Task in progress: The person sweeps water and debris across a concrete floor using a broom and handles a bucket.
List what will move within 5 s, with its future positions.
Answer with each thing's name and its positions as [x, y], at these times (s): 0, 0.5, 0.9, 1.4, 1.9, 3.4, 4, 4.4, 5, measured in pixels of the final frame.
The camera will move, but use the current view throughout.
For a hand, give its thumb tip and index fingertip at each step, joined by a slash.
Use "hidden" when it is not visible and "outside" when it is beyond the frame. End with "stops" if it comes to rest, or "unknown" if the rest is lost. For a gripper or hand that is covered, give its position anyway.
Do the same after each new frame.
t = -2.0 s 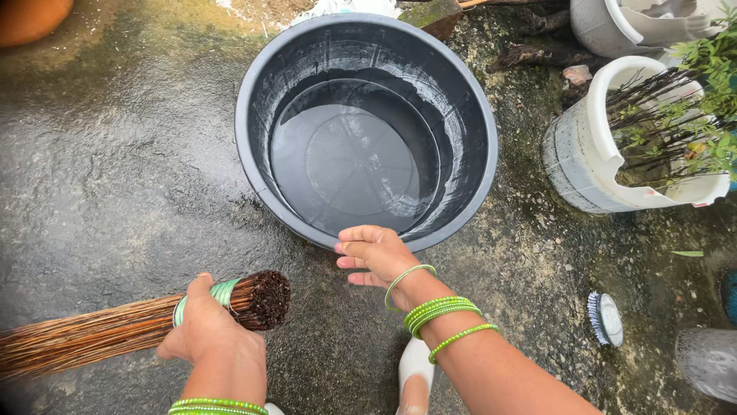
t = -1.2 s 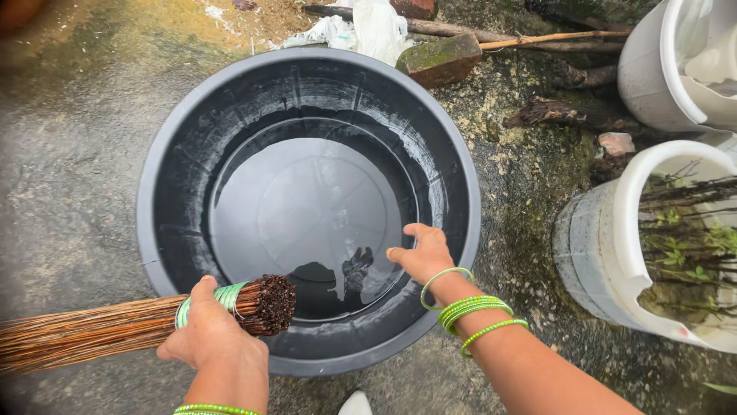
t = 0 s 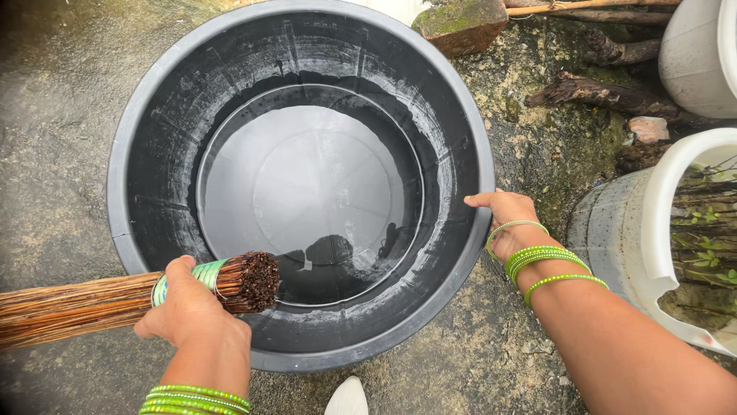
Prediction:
brown stick broom with green band: [101, 303] [75, 314] outside outside outside outside [35, 300] [76, 289] [9, 308]
large black plastic bucket: [302, 188] [263, 178] [217, 168] [211, 185] [151, 185] [250, 172] [308, 180] [311, 188] [314, 188]
left hand: [192, 259]/[156, 309] [177, 265]/[146, 315] [108, 262]/[90, 312] [56, 307]/outside [58, 324]/outside [132, 302]/[44, 363] [175, 284]/[92, 339] [197, 279]/[114, 329] [155, 299]/[71, 356]
right hand: [470, 201]/[485, 191] [445, 190]/[452, 167] [396, 150]/[406, 134] [396, 195]/[434, 152] [343, 165]/[366, 121] [408, 166]/[437, 128] [471, 220]/[478, 202] [473, 223]/[482, 219] [136, 294]/[160, 312]

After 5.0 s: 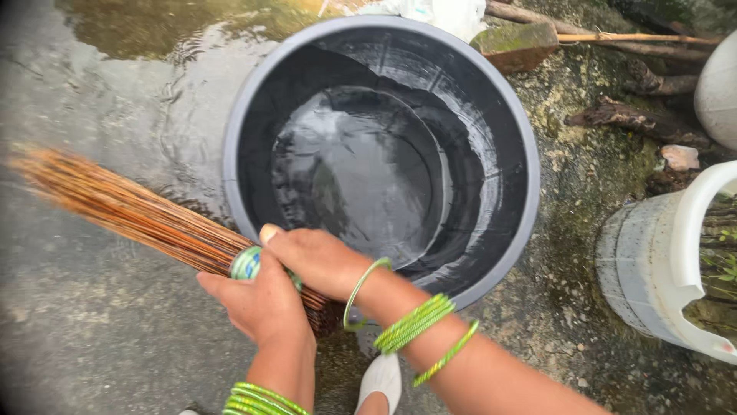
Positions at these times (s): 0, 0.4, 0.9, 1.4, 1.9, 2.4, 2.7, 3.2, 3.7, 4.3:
brown stick broom with green band: [173, 228] [124, 209] [126, 248] [182, 239] [84, 254] [150, 272] [90, 287] [122, 383] outside outside
left hand: [273, 239]/[197, 279] [200, 282]/[148, 281] [148, 345]/[115, 316] [185, 361]/[135, 306] [168, 320]/[98, 308] [193, 392]/[137, 342] [161, 376]/[79, 341] outside outside outside
right hand: [268, 230]/[267, 254] [199, 294]/[217, 323] [122, 365]/[174, 350] [147, 405]/[201, 359] [130, 374]/[179, 343] outside/[174, 385] outside/[165, 390] outside outside outside

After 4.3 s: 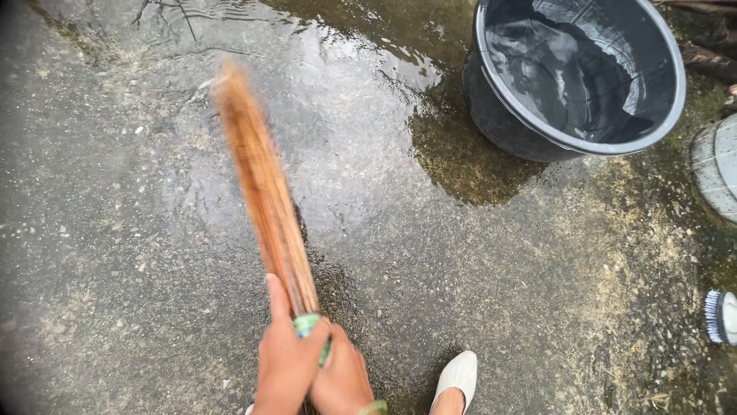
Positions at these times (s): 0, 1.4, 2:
brown stick broom with green band: [274, 225] [202, 297] [311, 345]
left hand: [323, 319]/[262, 276] [269, 388]/[197, 357] outside/[269, 403]
right hand: [285, 362]/[306, 336] outside/[257, 392] outside

